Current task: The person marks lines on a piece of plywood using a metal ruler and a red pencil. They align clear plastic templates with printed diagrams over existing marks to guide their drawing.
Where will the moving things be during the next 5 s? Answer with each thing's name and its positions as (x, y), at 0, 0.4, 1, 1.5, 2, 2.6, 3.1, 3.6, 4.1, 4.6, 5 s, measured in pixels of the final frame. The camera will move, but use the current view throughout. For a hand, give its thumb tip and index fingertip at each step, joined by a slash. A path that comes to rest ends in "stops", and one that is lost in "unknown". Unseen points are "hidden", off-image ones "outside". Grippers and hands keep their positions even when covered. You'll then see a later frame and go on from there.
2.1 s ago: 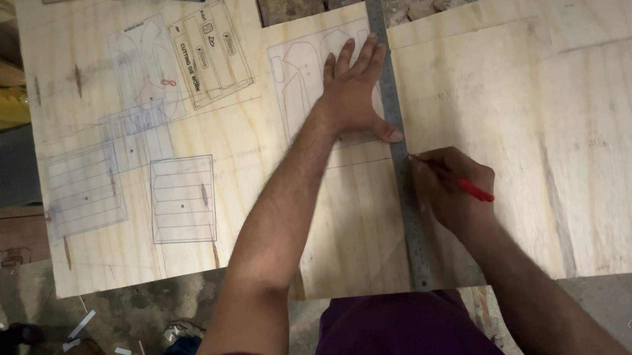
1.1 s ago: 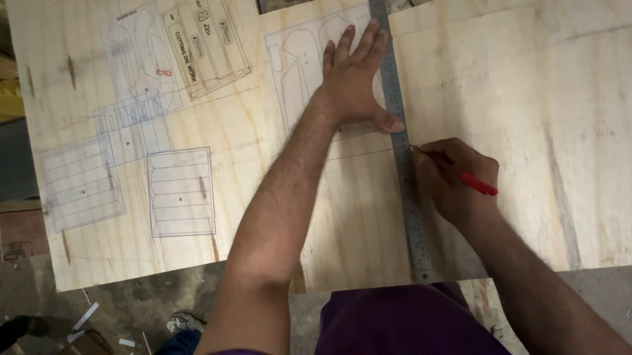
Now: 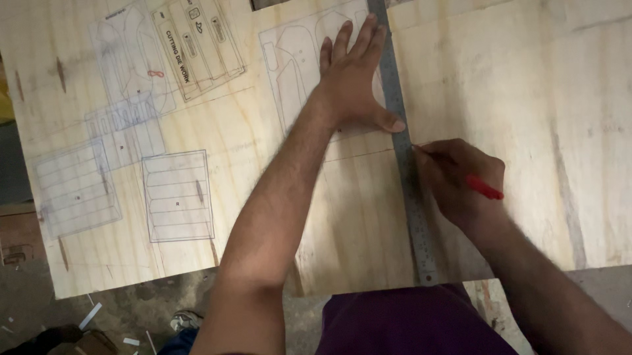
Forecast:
long metal ruler: (396, 113) (396, 110) (395, 110) (401, 110) (402, 110) (438, 134) (476, 115) (478, 135) stops
red pencil: (464, 177) (446, 99) (427, 53) (441, 136) (460, 143) (495, 268) (555, 272) (606, 255) (554, 164) (512, 148) (500, 169)
left hand: (391, 136)/(378, 28) (394, 134)/(380, 25) (392, 133)/(379, 22) (395, 131)/(382, 23) (397, 132)/(383, 24) (444, 171)/(426, 56) (343, 135)/(306, 65) (339, 135)/(301, 56) (253, 226)/(239, 220) (137, 201)/(137, 195) (139, 79)/(103, 83)
right hand: (422, 156)/(427, 149) (411, 90)/(411, 89) (407, 46)/(402, 33) (423, 139)/(419, 134) (427, 135)/(426, 124) (455, 270)/(487, 244) (524, 256)/(543, 236) (573, 235)/(578, 225) (514, 176)/(509, 152) (469, 165)/(469, 146) (443, 178)/(450, 160)

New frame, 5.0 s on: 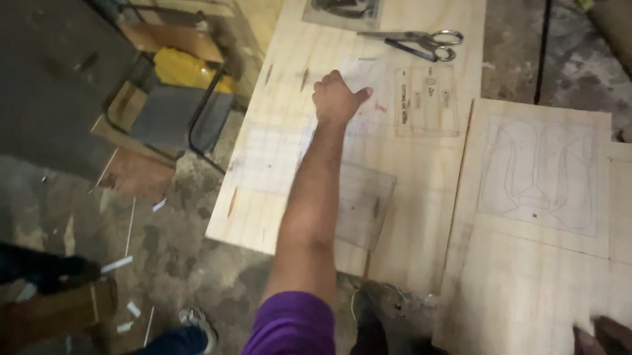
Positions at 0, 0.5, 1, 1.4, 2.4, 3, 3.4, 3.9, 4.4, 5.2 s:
red pencil: outside outside outside outside outside outside outside (603, 349) (518, 285) outside
clear plastic template with curved diagram: (363, 99) (356, 70) (357, 28) (521, 161) (554, 316) (555, 319) (537, 311) (439, 206) (430, 192) (430, 192)
clear plastic template with striped diagram: (269, 161) (269, 161) (269, 161) (269, 161) (269, 161) (269, 161) (269, 161) (269, 161) (269, 161) (304, 173)
left hand: (370, 93)/(340, 82) (354, 74)/(335, 66) (350, 53)/(335, 15) (473, 166)/(485, 109) (498, 254)/(496, 230) (471, 294)/(456, 258) (462, 283)/(449, 260) (384, 223)/(378, 219) (374, 214)/(355, 206) (270, 200)/(255, 197)
right hand: (581, 313)/(597, 301) (574, 320)/(598, 315) (568, 309)/(590, 297) outside outside/(616, 332) outside/(621, 329) (578, 347)/(601, 316) (547, 318)/(571, 293) (488, 292)/(495, 255) (589, 332)/(614, 325)

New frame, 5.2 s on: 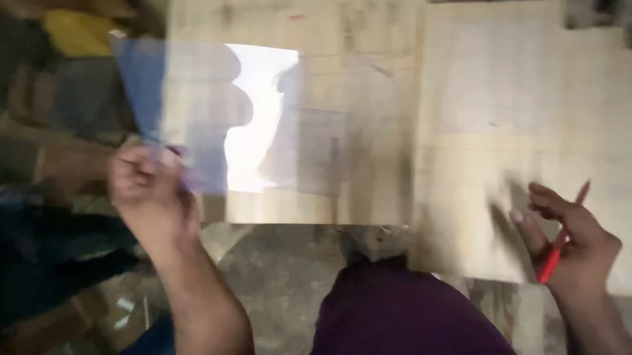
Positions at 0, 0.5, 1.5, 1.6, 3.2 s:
red pencil: (564, 233) (566, 241) (560, 220) (559, 219) hidden
clear plastic template with striped diagram: (212, 116) (501, 213) (489, 209) stops
left hand: (177, 155)/(156, 155) (446, 217)/(426, 193) (426, 214)/(427, 185) (426, 213)/(428, 184) (396, 199)/(389, 178)
right hand: (518, 215)/(540, 203) (512, 239)/(550, 203) (516, 229)/(531, 197) (517, 230)/(530, 198) (598, 255)/outside

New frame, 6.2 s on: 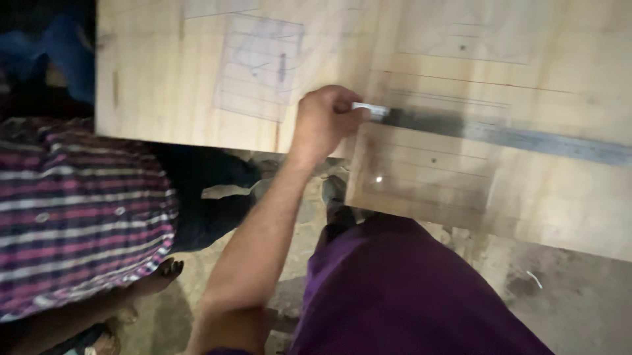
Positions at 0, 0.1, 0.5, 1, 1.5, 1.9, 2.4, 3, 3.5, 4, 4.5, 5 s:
long metal ruler: (558, 145) (555, 143) (557, 144) (557, 143) (557, 129) (559, 93) (553, 92) (552, 93) (561, 140) (539, 211) (557, 219) (562, 212)
red pencil: hidden hidden outside outside outside outside outside outside outside outside outside (601, 251)
left hand: (366, 114)/(358, 103) (362, 112)/(353, 102) (362, 110)/(355, 100) (363, 108)/(355, 99) (363, 91)/(351, 79) (379, 70)/(359, 51) (379, 67)/(362, 50) (381, 68)/(363, 51) (366, 100)/(342, 92) (358, 174)/(336, 160) (359, 174)/(333, 163) (362, 176)/(339, 158)

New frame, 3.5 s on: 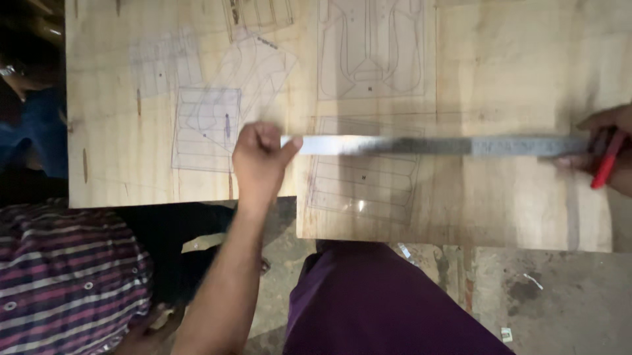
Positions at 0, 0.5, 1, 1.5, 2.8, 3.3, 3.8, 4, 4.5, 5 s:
long metal ruler: (474, 147) (477, 212) (485, 217) (481, 210) (476, 213) (468, 218) (409, 154) (467, 98) (453, 144) (440, 134)
red pencil: (610, 158) (606, 231) (608, 246) (530, 240) (500, 238) (521, 238) (545, 225) (512, 214) (456, 185) (485, 203)
left hand: (299, 139)/(277, 135) (306, 204)/(285, 195) (305, 204)/(281, 197) (309, 205)/(285, 193) (305, 204)/(280, 191) (291, 197)/(269, 187) (203, 89)/(183, 77) (363, 136)/(347, 89) (423, 163)/(426, 82) (428, 177)/(437, 79)
right hand: (556, 161)/(580, 133) (557, 230)/(577, 211) (563, 227)/(591, 224) (486, 232)/(481, 226) (445, 226)/(452, 226) (480, 206)/(475, 194) (488, 207)/(503, 189) (472, 193)/(493, 175) (433, 178)/(463, 151) (477, 183)/(486, 158)

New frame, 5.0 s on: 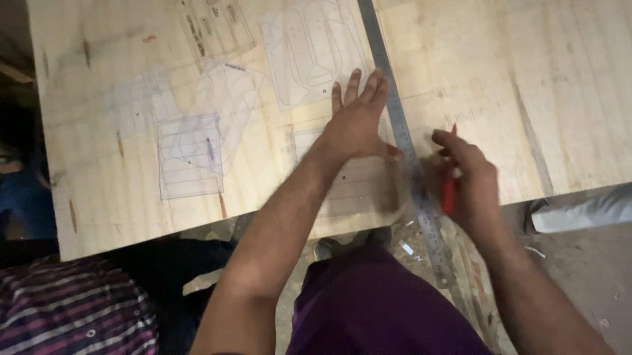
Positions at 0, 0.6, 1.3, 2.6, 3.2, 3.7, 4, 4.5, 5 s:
long metal ruler: (399, 123) (400, 139) (400, 140) (401, 132) (401, 128) (401, 127) (402, 128) (404, 135) (441, 139)
red pencil: (450, 173) (499, 238) (480, 226) (473, 226) (475, 224) (470, 228) (463, 225) (497, 249) (499, 258)
left hand: (398, 163)/(384, 77) (397, 171)/(385, 80) (401, 168)/(384, 78) (404, 169)/(386, 79) (407, 167)/(387, 78) (405, 167)/(387, 78) (404, 166)/(388, 78) (403, 167)/(389, 78) (384, 104)/(341, 38)
right hand: (439, 156)/(440, 133) (464, 208)/(453, 189) (436, 213)/(440, 205) (435, 214)/(435, 204) (435, 214)/(437, 205) (436, 215)/(437, 205) (433, 215)/(435, 205) (461, 214)/(461, 203) (483, 239)/(485, 207)

